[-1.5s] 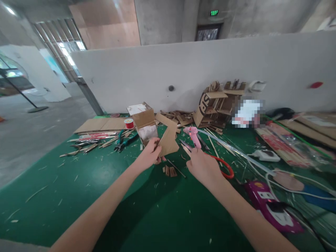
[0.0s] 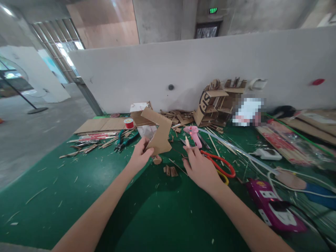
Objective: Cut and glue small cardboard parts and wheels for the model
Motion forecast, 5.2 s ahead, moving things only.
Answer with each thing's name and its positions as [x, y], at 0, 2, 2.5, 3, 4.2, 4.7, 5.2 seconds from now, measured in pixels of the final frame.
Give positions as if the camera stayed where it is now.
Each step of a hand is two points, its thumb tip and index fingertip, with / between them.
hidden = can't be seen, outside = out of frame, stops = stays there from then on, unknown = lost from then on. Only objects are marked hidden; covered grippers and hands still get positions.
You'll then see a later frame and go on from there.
scissors with red and yellow handles: [216, 165] hidden [200, 165] [199, 167] [210, 158] [208, 159] [206, 160]
pale pink pen: [187, 143] [185, 151] stops
large angular cardboard piece: [159, 135] [166, 138] [165, 140] [160, 144] [176, 130] [176, 132] [180, 127]
left hand: [154, 148]/[152, 147] [156, 144]/[155, 147] [157, 145]/[156, 149] [154, 144]/[153, 147] [173, 130]/[171, 124] [174, 134]/[171, 130] [181, 135]/[172, 127]

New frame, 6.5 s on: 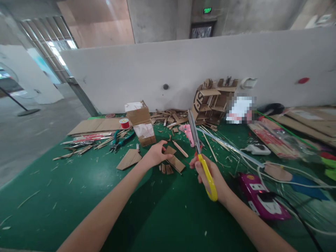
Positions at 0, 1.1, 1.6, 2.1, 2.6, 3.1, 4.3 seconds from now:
scissors with red and yellow handles: [200, 157] [192, 162] [189, 162] [189, 164] [187, 165] [185, 171] [207, 163]
small square cardboard piece: [173, 157] [164, 140] [163, 140] [163, 141] [150, 144] [160, 143] [165, 136]
left hand: [172, 155]/[168, 144] [161, 144]/[162, 146] [161, 145]/[163, 148] [161, 145]/[163, 145] [150, 142]/[149, 147] [161, 145]/[162, 148] [164, 135]/[165, 130]
right hand: [194, 161]/[192, 164] [187, 170]/[192, 168] [187, 171]/[197, 173] [185, 172]/[200, 179] [184, 172]/[199, 180] [183, 179]/[197, 177] [212, 170]/[219, 165]

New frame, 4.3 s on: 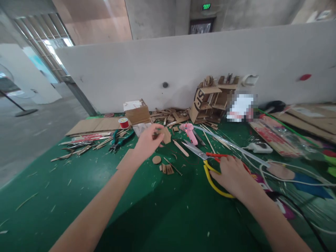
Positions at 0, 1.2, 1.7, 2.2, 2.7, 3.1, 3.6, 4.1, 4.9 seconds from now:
pale pink pen: [181, 148] [175, 145] [174, 146] [177, 148] [187, 145] [176, 161] [184, 150] [181, 148] [185, 146]
small square cardboard piece: [165, 135] [161, 151] [165, 152] [169, 154] [170, 147] [169, 148] [169, 151] stops
round cardboard wheel: [156, 160] hidden [154, 150] [156, 144] [147, 139] [162, 152] [165, 153] [166, 156] [167, 157]
left hand: [164, 134]/[164, 129] [158, 150]/[162, 151] [161, 153]/[162, 152] [158, 145]/[156, 142] [146, 139]/[144, 137] [160, 146]/[159, 151] [166, 148]/[162, 142] [168, 152]/[169, 150] [170, 154]/[170, 154]
right hand: [212, 169]/[219, 164] [182, 152]/[178, 148] [172, 154]/[172, 153] [173, 157]/[174, 157] [176, 151]/[175, 146] [180, 153]/[171, 150] [174, 149]/[172, 141] [170, 152]/[168, 153] [169, 151]/[167, 151]

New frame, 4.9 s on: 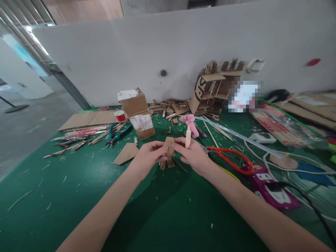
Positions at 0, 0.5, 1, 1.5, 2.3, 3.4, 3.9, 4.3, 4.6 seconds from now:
pale pink pen: [188, 138] [189, 138] [189, 138] [186, 140] [182, 136] [183, 153] [184, 152] [184, 151] [187, 150]
small square cardboard piece: [170, 144] [169, 144] [165, 141] [166, 142] [161, 141] [166, 148] stops
round cardboard wheel: [169, 150] [169, 151] [166, 146] [167, 146] [160, 145] hidden hidden hidden hidden
left hand: [171, 147]/[171, 146] [172, 148]/[171, 146] [168, 144]/[169, 143] [171, 148]/[169, 146] [164, 146]/[163, 145] [164, 154]/[168, 147] stops
right hand: [170, 144]/[168, 143] [171, 144]/[167, 144] [172, 143]/[173, 141] [171, 147]/[171, 146] [188, 149]/[171, 137] [171, 150]/[173, 152] [172, 150]/[174, 151] [172, 148]/[174, 151] [174, 145]/[177, 150]

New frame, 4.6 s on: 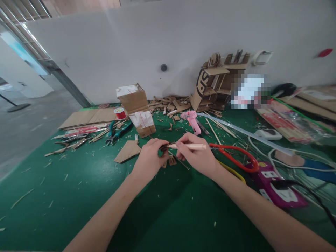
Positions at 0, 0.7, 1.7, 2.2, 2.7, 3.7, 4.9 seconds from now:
pale pink pen: [189, 147] [191, 144] [193, 143] [193, 146] [190, 148] [184, 156] [185, 153]
small square cardboard piece: [168, 146] [168, 143] [165, 137] [164, 136] [162, 135] [159, 134] [159, 133]
round cardboard wheel: hidden [165, 146] [162, 141] [162, 140] [161, 139] stops
left hand: [164, 152]/[170, 146] [168, 149]/[170, 146] [167, 142]/[165, 139] [166, 140]/[164, 138] [165, 139]/[161, 138] [162, 138]/[155, 140] [162, 138]/[155, 140]
right hand: [176, 143]/[179, 148] [179, 138]/[182, 145] [182, 136]/[184, 144] [180, 141]/[181, 146] [178, 144]/[178, 144] [174, 151]/[175, 151] [175, 149]/[176, 148]

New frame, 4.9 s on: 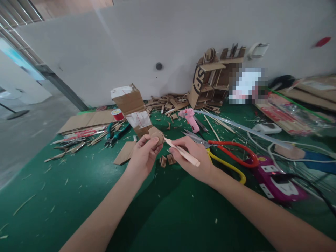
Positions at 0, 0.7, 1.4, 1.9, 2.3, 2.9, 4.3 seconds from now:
pale pink pen: [182, 152] [186, 149] [192, 144] [182, 141] [186, 141] [193, 147] [182, 158]
small square cardboard piece: [155, 133] [159, 134] [157, 135] [168, 146] [169, 144] [168, 142] [166, 144]
round cardboard wheel: [157, 138] [158, 139] [155, 139] [161, 141] [165, 143] [164, 143] hidden
left hand: [159, 138]/[152, 140] [162, 138]/[157, 140] [161, 139]/[157, 137] [165, 152]/[164, 138] [170, 150]/[163, 136] [164, 146]/[164, 143] [162, 149]/[166, 146]
right hand: [172, 148]/[173, 147] [174, 145]/[176, 147] [180, 141]/[178, 136] [174, 150]/[169, 134] [172, 148]/[173, 135] [179, 144]/[177, 139] [170, 153]/[167, 152]

